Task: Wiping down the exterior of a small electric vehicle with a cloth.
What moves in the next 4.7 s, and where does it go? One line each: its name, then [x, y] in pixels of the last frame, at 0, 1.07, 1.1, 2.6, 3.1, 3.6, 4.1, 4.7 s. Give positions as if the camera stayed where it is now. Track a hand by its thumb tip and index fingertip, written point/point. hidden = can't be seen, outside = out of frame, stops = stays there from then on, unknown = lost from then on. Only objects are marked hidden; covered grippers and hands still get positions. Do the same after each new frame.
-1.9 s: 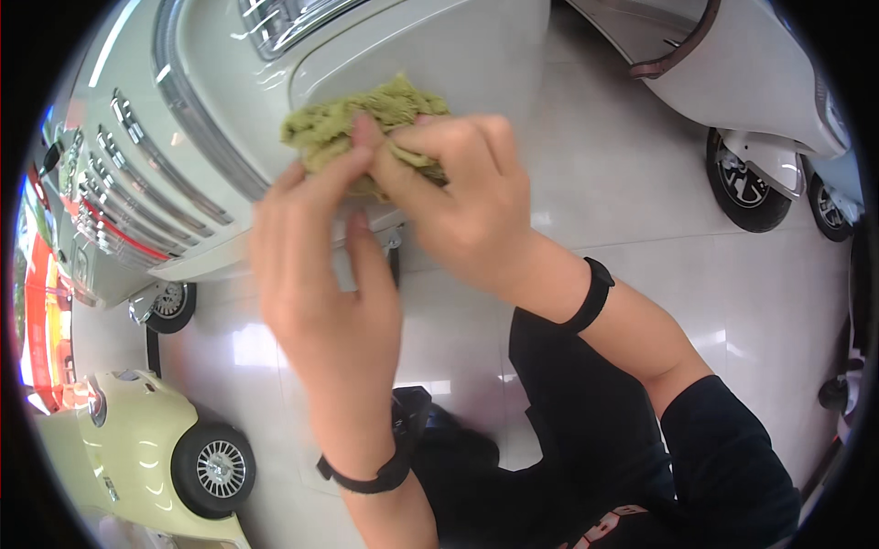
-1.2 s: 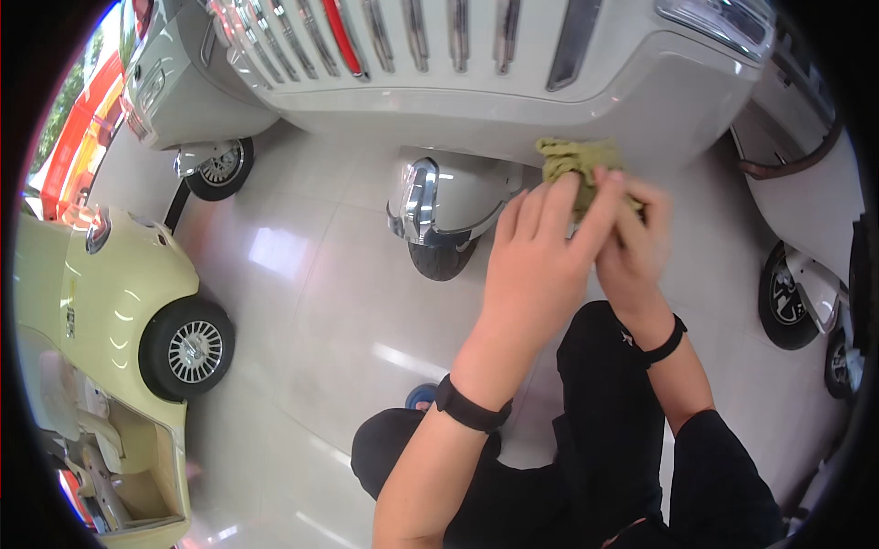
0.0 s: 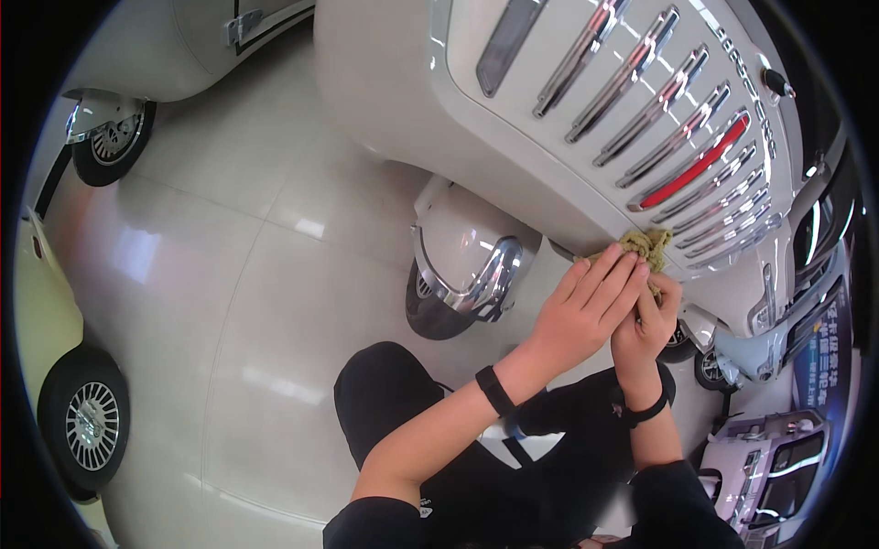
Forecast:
green cleaning cloth: [643, 248] [501, 256] [502, 257] [460, 306] [491, 260] [489, 262] [497, 279] [502, 305]
left hand: [618, 299]/[639, 265] [490, 259]/[493, 243] [489, 258]/[492, 243] [449, 316]/[451, 303] [486, 285]/[495, 273] [482, 281]/[494, 271] [485, 302]/[496, 290] [496, 302]/[502, 284]
right hand: [631, 286]/[633, 266] [519, 261]/[503, 232] [521, 261]/[503, 232] [486, 328]/[469, 307] [502, 290]/[501, 245] [503, 286]/[502, 250] [504, 316]/[503, 285] [509, 312]/[507, 277]

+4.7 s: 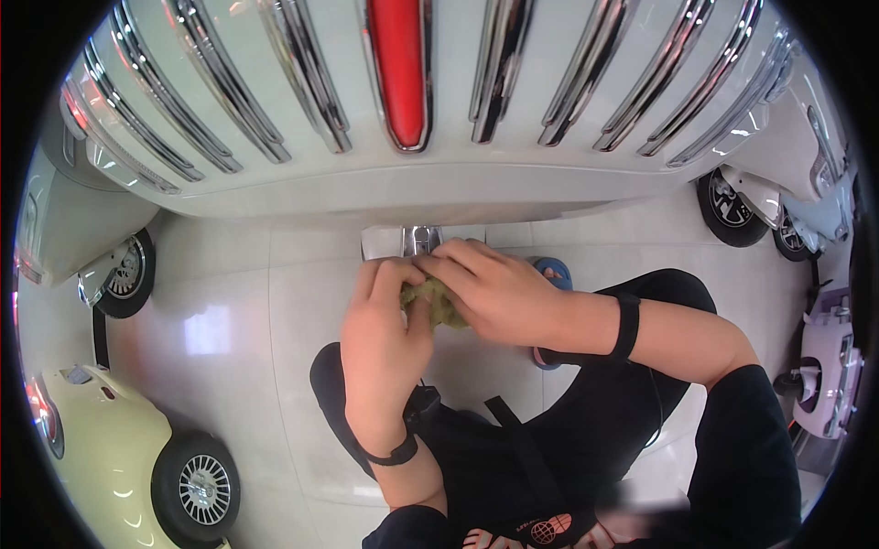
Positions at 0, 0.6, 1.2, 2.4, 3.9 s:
green cleaning cloth: [433, 299] [421, 264] [389, 293] [454, 269] [457, 285]
left hand: [421, 300]/[415, 282] [401, 262]/[397, 245] [387, 323]/[382, 307] [454, 289]/[439, 255] [458, 292]/[455, 281]
right hand: [457, 297]/[428, 264] [448, 258]/[421, 235] [419, 314]/[409, 301] [466, 274]/[453, 237] [485, 303]/[478, 277]

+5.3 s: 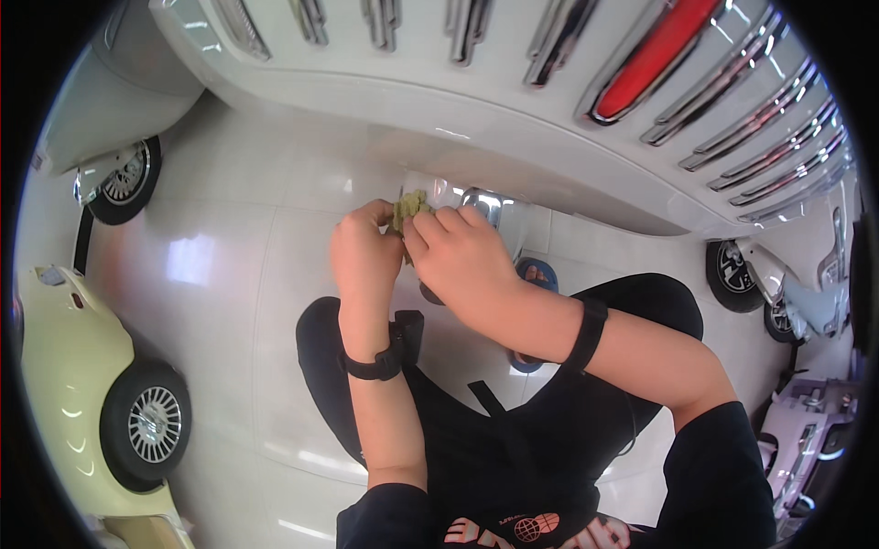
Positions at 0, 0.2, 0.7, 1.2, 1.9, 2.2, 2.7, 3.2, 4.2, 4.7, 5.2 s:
green cleaning cloth: [409, 211] [409, 220] [410, 261] [467, 186] [411, 203] [406, 219] [406, 247] [400, 223] [438, 266] [433, 274] [451, 266]
left hand: [392, 226]/[392, 210] [392, 234]/[394, 221] [386, 265]/[393, 250] [433, 187]/[438, 172] [393, 220]/[393, 206] [391, 238]/[393, 226] [385, 264]/[389, 252] [383, 237]/[379, 224] [421, 280]/[415, 269] [437, 297]/[431, 288] [446, 298]/[448, 286]
right hand: [440, 259]/[422, 232] [440, 265]/[414, 233] [437, 295]/[412, 269] [492, 235]/[447, 186] [444, 246]/[403, 215] [431, 259]/[405, 232] [430, 278]/[402, 259] [428, 239]/[384, 221] [462, 261]/[433, 257] [464, 286]/[454, 284] [483, 311]/[476, 306]

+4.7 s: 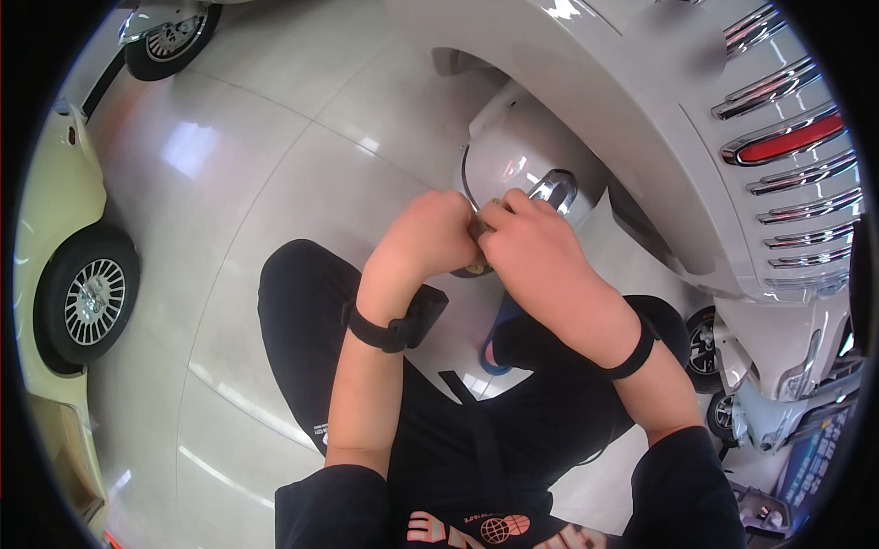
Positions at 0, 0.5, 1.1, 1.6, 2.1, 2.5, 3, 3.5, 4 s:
green cleaning cloth: [477, 233] [494, 234] [497, 248] [514, 260] [517, 262] [521, 266] [539, 271] [576, 261] [551, 206]
left hand: [470, 258]/[466, 247] [475, 263]/[479, 253] [490, 276]/[485, 269] [512, 290]/[503, 284] [519, 294]/[509, 292] [531, 292]/[520, 292] [544, 289]/[539, 288] [564, 299]/[565, 286] [519, 204]/[537, 182]
right hand: [506, 256]/[495, 250] [510, 287]/[505, 281] [512, 307]/[510, 282] [524, 313]/[518, 297] [533, 309]/[529, 297] [547, 299]/[538, 288] [549, 292]/[547, 287] [595, 280]/[587, 261] [556, 240]/[569, 202]

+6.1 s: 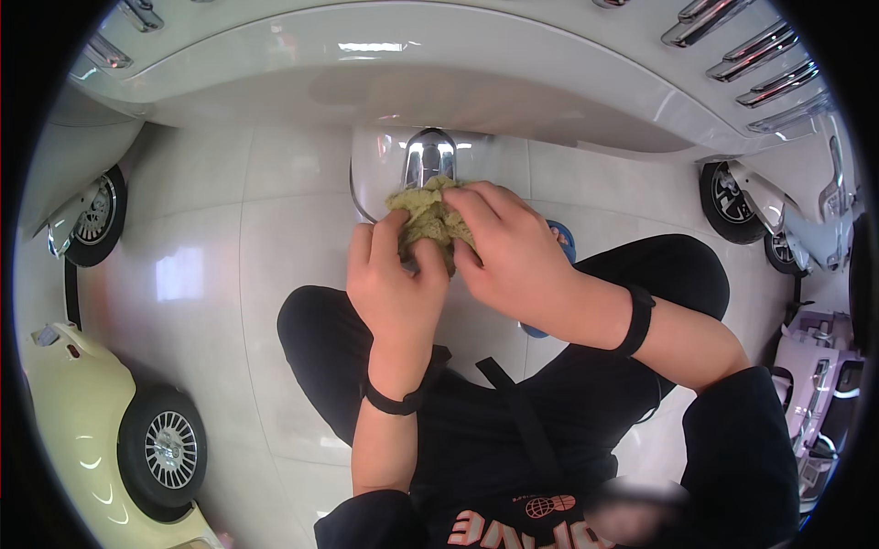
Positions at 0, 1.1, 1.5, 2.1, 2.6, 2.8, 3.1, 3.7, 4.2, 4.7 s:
green cleaning cloth: [429, 218] [425, 164] [430, 184] [429, 210] [426, 226] [425, 226] [421, 208] [443, 170] [420, 156] [420, 160]
left hand: [414, 242]/[405, 216] [429, 222]/[413, 172] [427, 234]/[416, 188] [429, 251]/[412, 208] [420, 253]/[404, 215] [409, 241]/[401, 216] [394, 206]/[367, 187] [435, 182]/[426, 149] [443, 178]/[436, 154] [435, 184]/[428, 153]
right hand: [466, 242]/[449, 196] [450, 215]/[432, 167] [448, 231]/[429, 181] [446, 255]/[426, 197] [450, 266]/[426, 209] [453, 271]/[423, 216] [461, 241]/[425, 174] [460, 199]/[452, 150] [461, 181]/[437, 131] [453, 185]/[435, 135]

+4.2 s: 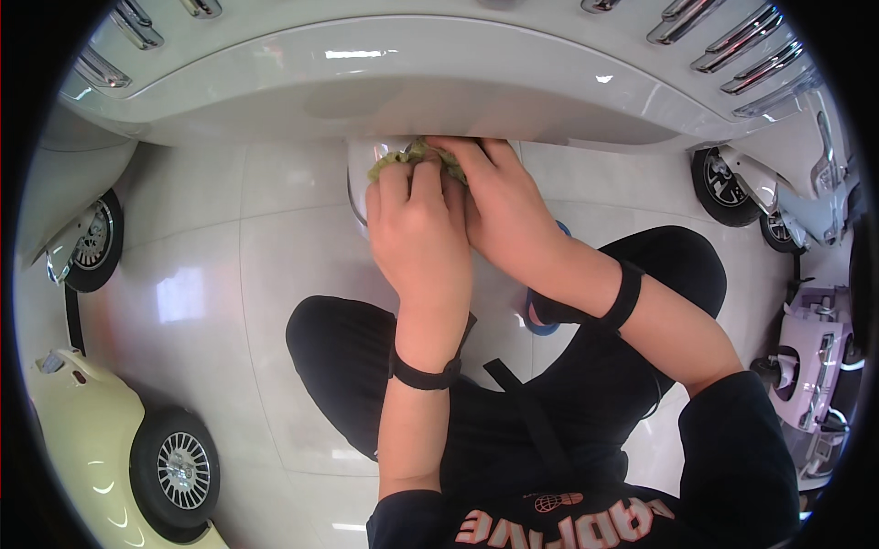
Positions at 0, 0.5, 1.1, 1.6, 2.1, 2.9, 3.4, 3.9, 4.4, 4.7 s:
green cleaning cloth: [419, 162] [419, 167] [444, 183] [435, 210] [428, 217] [412, 220] [409, 218] [416, 252] [454, 251] [472, 233]
left hand: [442, 183]/[434, 160] [435, 189]/[427, 159] [439, 210]/[428, 182] [433, 225]/[422, 206] [433, 222]/[411, 209] [423, 221]/[392, 228] [402, 216]/[386, 228] [391, 262]/[386, 262] [430, 229]/[420, 226] [453, 196]/[429, 188]
right hand: [460, 184]/[434, 137] [453, 189]/[433, 141] [468, 210]/[431, 176] [472, 222]/[414, 196] [450, 236]/[409, 199] [440, 250]/[403, 203] [428, 247]/[394, 207] [444, 262]/[422, 242] [464, 254]/[441, 228] [475, 231]/[456, 197]

